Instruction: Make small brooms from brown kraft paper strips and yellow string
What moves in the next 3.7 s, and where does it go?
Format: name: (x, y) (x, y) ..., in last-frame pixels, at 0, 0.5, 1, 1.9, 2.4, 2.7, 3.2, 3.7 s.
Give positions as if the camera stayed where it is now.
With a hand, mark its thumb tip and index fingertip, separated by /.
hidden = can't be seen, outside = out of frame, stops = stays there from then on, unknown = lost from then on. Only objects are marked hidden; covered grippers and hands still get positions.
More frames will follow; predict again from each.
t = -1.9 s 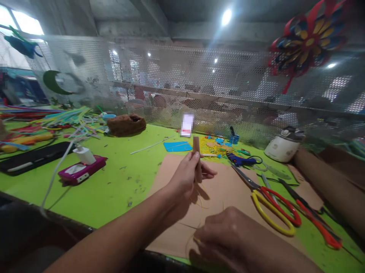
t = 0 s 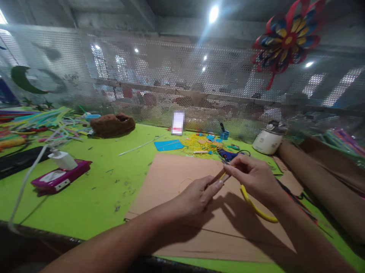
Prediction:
folded brown kraft paper strip: (216, 180) (217, 178) (200, 168) (186, 157) (184, 156) (189, 160) (179, 152) (200, 168)
length of yellow string: (220, 177) (221, 171) (202, 157) (184, 193) (185, 186) (189, 189) (180, 200) (186, 231)
left hand: (224, 189)/(227, 196) (217, 179)/(226, 186) (205, 161)/(208, 169) (187, 149)/(192, 154) (186, 147)/(190, 150) (193, 149)/(195, 153) (183, 147)/(186, 150) (209, 166)/(208, 172)
right hand: (225, 167)/(231, 174) (230, 163)/(233, 169) (208, 177)/(206, 181) (191, 211)/(196, 217) (191, 196)/(186, 180) (185, 203)/(183, 198) outside (216, 167)/(212, 170)

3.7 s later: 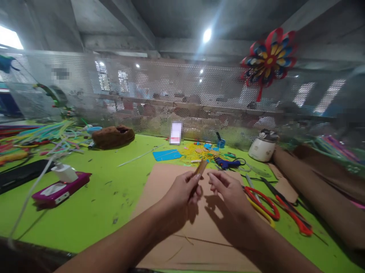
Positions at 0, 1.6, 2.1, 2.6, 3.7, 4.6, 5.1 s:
folded brown kraft paper strip: (197, 177) (193, 186) (194, 185) stops
length of yellow string: (184, 241) (183, 236) hidden hidden (179, 234) stops
blue hot glue gun: (226, 164) (226, 164) (226, 164) (226, 164) (226, 144) (233, 171) (224, 179)
tangle of yellow string scraps: (195, 153) (195, 153) (195, 153) (192, 141) (192, 151) stops
left hand: (204, 175)/(204, 181) (197, 181)/(201, 184) (197, 179)/(201, 185) (196, 178)/(200, 183) (197, 177)/(199, 185) (193, 177)/(195, 181) (196, 179)/(197, 185)
right hand: (211, 176)/(208, 179) (221, 160)/(220, 156) (208, 157)/(207, 152) (196, 137)/(196, 134) (228, 151)/(227, 149) (229, 178)/(224, 182) (221, 187)/(225, 200)

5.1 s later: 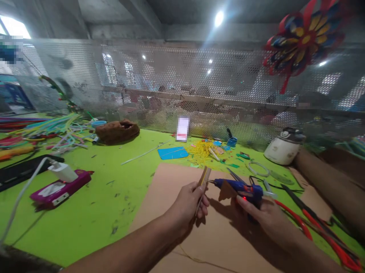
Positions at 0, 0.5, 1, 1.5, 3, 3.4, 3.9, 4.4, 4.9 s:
blue hot glue gun: (243, 190) (242, 187) (246, 184) (246, 184) (244, 182) (245, 181) (245, 181) (244, 182) (252, 178)
right hand: (239, 199)/(242, 215) (236, 194)/(239, 212) (239, 189)/(243, 207) (240, 189)/(247, 210) (238, 188)/(248, 209) (238, 187)/(249, 209) (239, 186)/(246, 206) (239, 187)/(245, 207) (245, 183)/(245, 200)

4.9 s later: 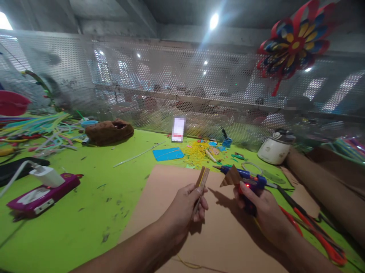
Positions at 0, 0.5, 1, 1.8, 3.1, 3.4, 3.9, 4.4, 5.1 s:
blue hot glue gun: (248, 180) (243, 182) (241, 185) (243, 184) (243, 185) (245, 184) (241, 183) (239, 188) (241, 185)
right hand: (240, 184)/(240, 201) (237, 187)/(236, 203) (236, 194)/(238, 210) (238, 190)/(241, 209) (237, 191)/(244, 213) (240, 191)/(244, 212) (237, 189)/(237, 207) (236, 196)/(238, 216) (239, 191)/(233, 203)

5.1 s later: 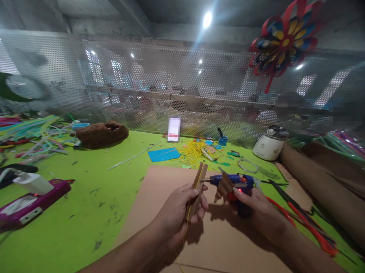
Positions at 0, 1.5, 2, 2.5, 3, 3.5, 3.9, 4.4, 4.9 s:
folded brown kraft paper strip: (196, 190) (198, 186) (203, 193) (203, 198) (206, 196) (204, 197) (204, 197) (204, 196) (202, 192)
length of yellow string: (180, 265) (181, 272) (181, 271) (181, 272) (183, 271) (183, 271) (183, 271) (182, 271) (180, 269)
blue hot glue gun: (236, 184) (207, 178) stops
left hand: (200, 191)/(207, 192) (202, 194)/(204, 197) (205, 203)/(205, 206) (206, 190)/(209, 203) (210, 196)/(210, 203) (209, 194)/(207, 204) (209, 195)/(208, 203) (210, 196)/(206, 204) (205, 195)/(203, 203)
right hand: (234, 190)/(229, 201) (210, 176)/(213, 164) (205, 179)/(210, 163) (209, 178)/(210, 167) (216, 175)/(212, 170) (207, 187)/(211, 166) (210, 181)/(211, 167) (212, 179)/(214, 166) (216, 175)/(213, 170)

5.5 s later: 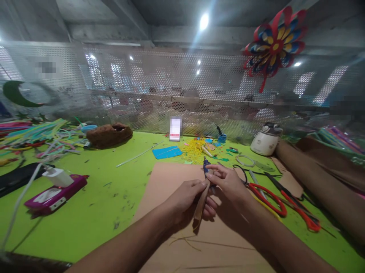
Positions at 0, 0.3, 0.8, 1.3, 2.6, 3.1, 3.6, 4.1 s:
folded brown kraft paper strip: (201, 205) (201, 206) (190, 180) (182, 170) (192, 188) (201, 196) (191, 185) (190, 184)
length of yellow string: (184, 240) (186, 242) (181, 231) (182, 216) (186, 206) (186, 212) (185, 218) (186, 220)
left hand: (206, 182)/(213, 193) (207, 184)/(212, 192) (190, 166)/(195, 170) (180, 159)/(183, 160) (195, 168)/(201, 173) (205, 176)/(215, 183) (191, 167)/(198, 175) (191, 170)/(196, 172)
right hand: (206, 174)/(205, 168) (202, 177)/(199, 172) (206, 179)/(208, 190) (186, 209)/(191, 219) (200, 188)/(202, 193) (201, 185)/(203, 189) (212, 186)/(204, 184) (202, 204)/(192, 197)

